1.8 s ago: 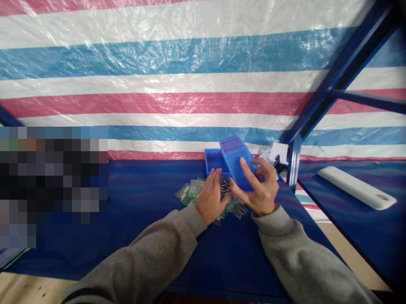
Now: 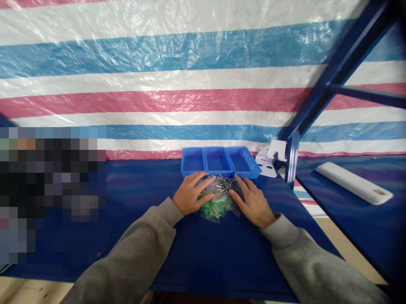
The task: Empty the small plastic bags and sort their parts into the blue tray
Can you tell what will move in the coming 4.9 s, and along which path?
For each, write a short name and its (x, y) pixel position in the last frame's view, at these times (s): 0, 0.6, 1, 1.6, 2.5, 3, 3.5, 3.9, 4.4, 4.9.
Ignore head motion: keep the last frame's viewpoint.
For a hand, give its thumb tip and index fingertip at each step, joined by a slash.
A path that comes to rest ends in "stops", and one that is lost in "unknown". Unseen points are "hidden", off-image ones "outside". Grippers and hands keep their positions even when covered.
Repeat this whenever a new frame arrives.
left hand: (212, 196)/(214, 179) (215, 207)/(218, 189) (206, 219)/(209, 188) (213, 219)/(215, 187) (206, 219)/(208, 189) (209, 224)/(212, 189) (210, 209)/(212, 188) (211, 213)/(210, 182) (217, 201)/(214, 176) (213, 203)/(213, 183)
right hand: (233, 193)/(235, 176) (233, 198)/(231, 182) (224, 209)/(221, 186) (223, 209)/(221, 185) (223, 211)/(221, 184) (222, 212)/(219, 185) (225, 203)/(220, 184) (225, 202)/(220, 180) (225, 203)/(219, 182) (226, 206)/(220, 183)

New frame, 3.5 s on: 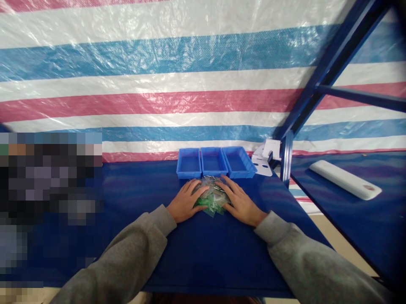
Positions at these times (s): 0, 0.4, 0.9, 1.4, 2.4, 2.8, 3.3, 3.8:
left hand: (208, 209)/(210, 189) (209, 213)/(208, 182) (215, 200)/(211, 176) (211, 203)/(211, 183) (209, 206)/(205, 183) (209, 202)/(208, 183) stops

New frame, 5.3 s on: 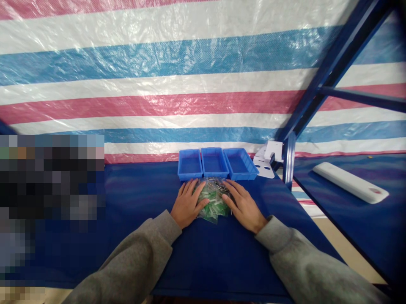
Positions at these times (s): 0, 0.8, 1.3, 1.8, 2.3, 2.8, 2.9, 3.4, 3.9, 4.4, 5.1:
left hand: (208, 201)/(206, 183) (204, 180)/(204, 181) (207, 180)/(208, 175) (208, 180)/(208, 185) (209, 184)/(210, 182) (210, 184)/(210, 182) (210, 184)/(209, 182) (208, 181)/(208, 186) (210, 182)/(207, 176) (208, 182)/(206, 177) (206, 180)/(204, 176)
right hand: (225, 198)/(223, 183) (224, 170)/(221, 169) (216, 180)/(214, 182) (219, 185)/(212, 175) (217, 184)/(213, 182) (218, 182)/(216, 184) (218, 182)/(215, 184) (218, 187)/(212, 177) (221, 182)/(213, 176) (220, 183)/(216, 177) (217, 186)/(214, 174)

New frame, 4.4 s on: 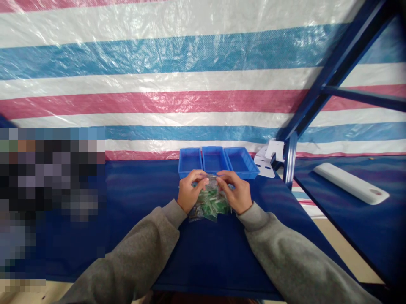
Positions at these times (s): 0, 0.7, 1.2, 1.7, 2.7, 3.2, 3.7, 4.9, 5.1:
small clear plastic bag: (212, 180) (211, 176) (211, 180) (225, 164) (235, 163) stops
small clear plastic bag: hidden hidden hidden hidden hidden hidden (218, 176) (210, 181) (209, 181)
left hand: (208, 179)/(206, 175) (206, 178)/(205, 174) (209, 181)/(207, 179) (199, 174)/(202, 175) (195, 173)/(198, 174) (200, 177)/(203, 179) (202, 178)/(204, 177) (206, 180)/(206, 177) (206, 179)/(201, 172)
right hand: (220, 181)/(217, 175) (217, 184)/(215, 172) (218, 182)/(214, 176) (231, 169)/(230, 170) (219, 183)/(216, 181) (220, 186)/(221, 180) (225, 174)/(221, 174) (217, 183)/(215, 183) (218, 184)/(213, 179)

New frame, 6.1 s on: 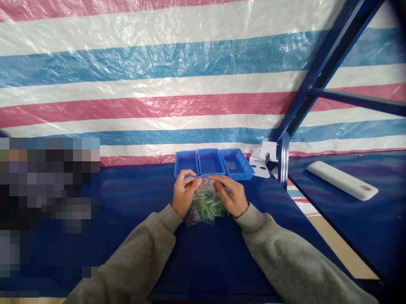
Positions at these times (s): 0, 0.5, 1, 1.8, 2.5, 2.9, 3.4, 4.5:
left hand: (202, 181)/(198, 177) (205, 185)/(203, 178) (205, 185)/(204, 183) (203, 183)/(202, 179) (203, 182)/(204, 181) (203, 182)/(199, 176) (206, 185)/(205, 179) (203, 181)/(200, 178)

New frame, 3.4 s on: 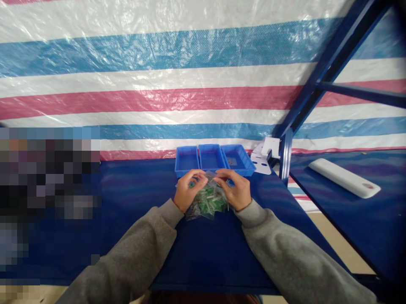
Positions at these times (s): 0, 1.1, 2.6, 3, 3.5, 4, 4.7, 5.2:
small clear plastic bag: (210, 177) (206, 179) (206, 179) (209, 178) (208, 179) (233, 159) stops
left hand: (206, 180)/(205, 174) (203, 176)/(200, 173) (205, 178)/(202, 170) (206, 179)/(204, 176) (199, 175)/(201, 174) (193, 172)/(195, 173) (198, 176)/(201, 177) (202, 179)/(203, 179)
right hand: (216, 179)/(215, 174) (216, 182)/(208, 175) (215, 183)/(209, 177) (218, 179)/(214, 172) (218, 177)/(218, 177) (232, 165)/(231, 164) (218, 175)/(219, 175) (214, 177)/(213, 178)

